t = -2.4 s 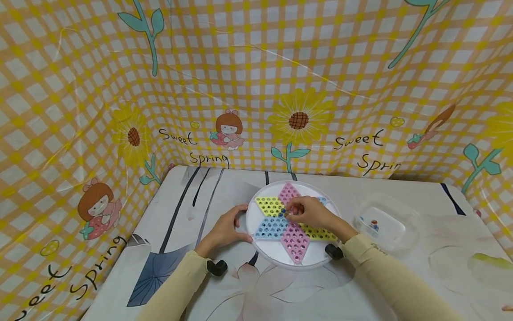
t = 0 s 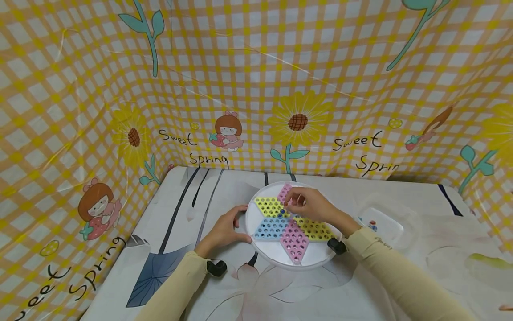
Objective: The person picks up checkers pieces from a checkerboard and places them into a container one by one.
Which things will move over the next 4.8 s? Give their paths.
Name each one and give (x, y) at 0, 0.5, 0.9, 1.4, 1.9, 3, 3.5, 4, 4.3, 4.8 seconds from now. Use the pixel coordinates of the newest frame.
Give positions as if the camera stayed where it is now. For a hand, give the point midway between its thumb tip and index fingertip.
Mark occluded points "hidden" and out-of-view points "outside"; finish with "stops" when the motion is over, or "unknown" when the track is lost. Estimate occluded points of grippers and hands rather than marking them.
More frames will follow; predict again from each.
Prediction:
red marble: (286, 204) (287, 201) (300, 197) (335, 195) (367, 198) (374, 205) (371, 207) (363, 215) stops
right hand: (300, 206) (302, 202) (314, 199) (347, 197) (379, 200) (385, 206) (383, 208) (380, 206) (380, 204) (378, 201)

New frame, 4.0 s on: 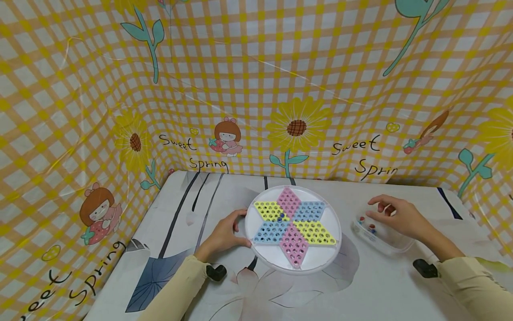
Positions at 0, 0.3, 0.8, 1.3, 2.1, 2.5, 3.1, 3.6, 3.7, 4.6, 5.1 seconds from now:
right hand: (379, 210) (379, 207) (377, 204) (362, 200) (328, 199) (316, 201) (302, 207) (296, 211) stops

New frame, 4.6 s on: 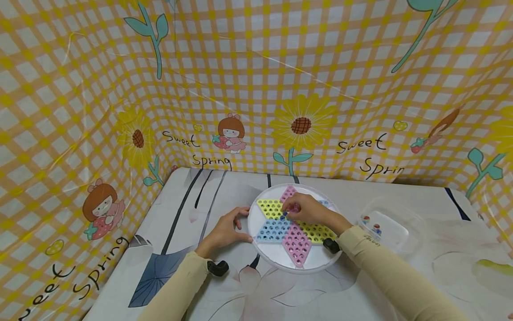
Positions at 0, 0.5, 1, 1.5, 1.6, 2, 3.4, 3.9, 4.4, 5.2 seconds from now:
blue marble: (285, 213) (285, 213) (285, 213) (287, 204) (288, 203) (292, 202) (368, 208) (375, 211) (377, 213) (376, 217)
right hand: (298, 213) (298, 213) (299, 212) (301, 205) (302, 203) (305, 203) (380, 210) (388, 212) (388, 214) (387, 218)

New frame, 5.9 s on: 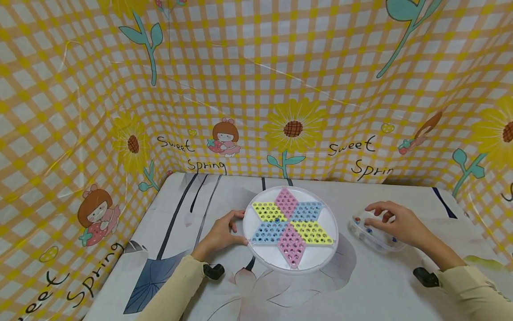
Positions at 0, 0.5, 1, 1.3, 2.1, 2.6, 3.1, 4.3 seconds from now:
right hand: (376, 215) (376, 214) (371, 206) (369, 202) (354, 197) (344, 196) (332, 196) (299, 204)

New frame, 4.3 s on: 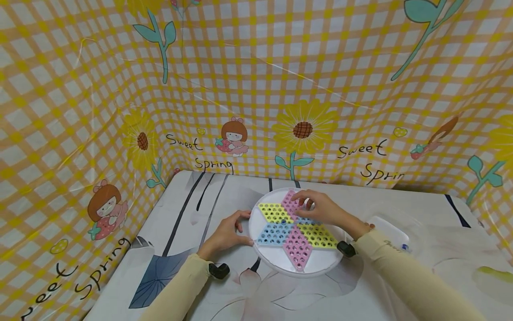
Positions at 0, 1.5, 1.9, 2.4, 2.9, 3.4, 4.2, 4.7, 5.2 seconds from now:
blue marble: (283, 222) (283, 221) (283, 221) (283, 221) (283, 218) (283, 212) (286, 211) (305, 210) (339, 210)
right hand: (307, 206) (297, 221) (296, 221) (296, 221) (297, 219) (296, 213) (299, 212) (319, 211) (351, 212)

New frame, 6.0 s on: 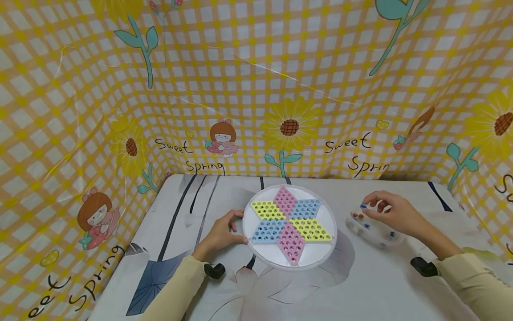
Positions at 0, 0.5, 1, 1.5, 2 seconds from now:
blue marble: (363, 206) (365, 207) (365, 210) (364, 210) (375, 227)

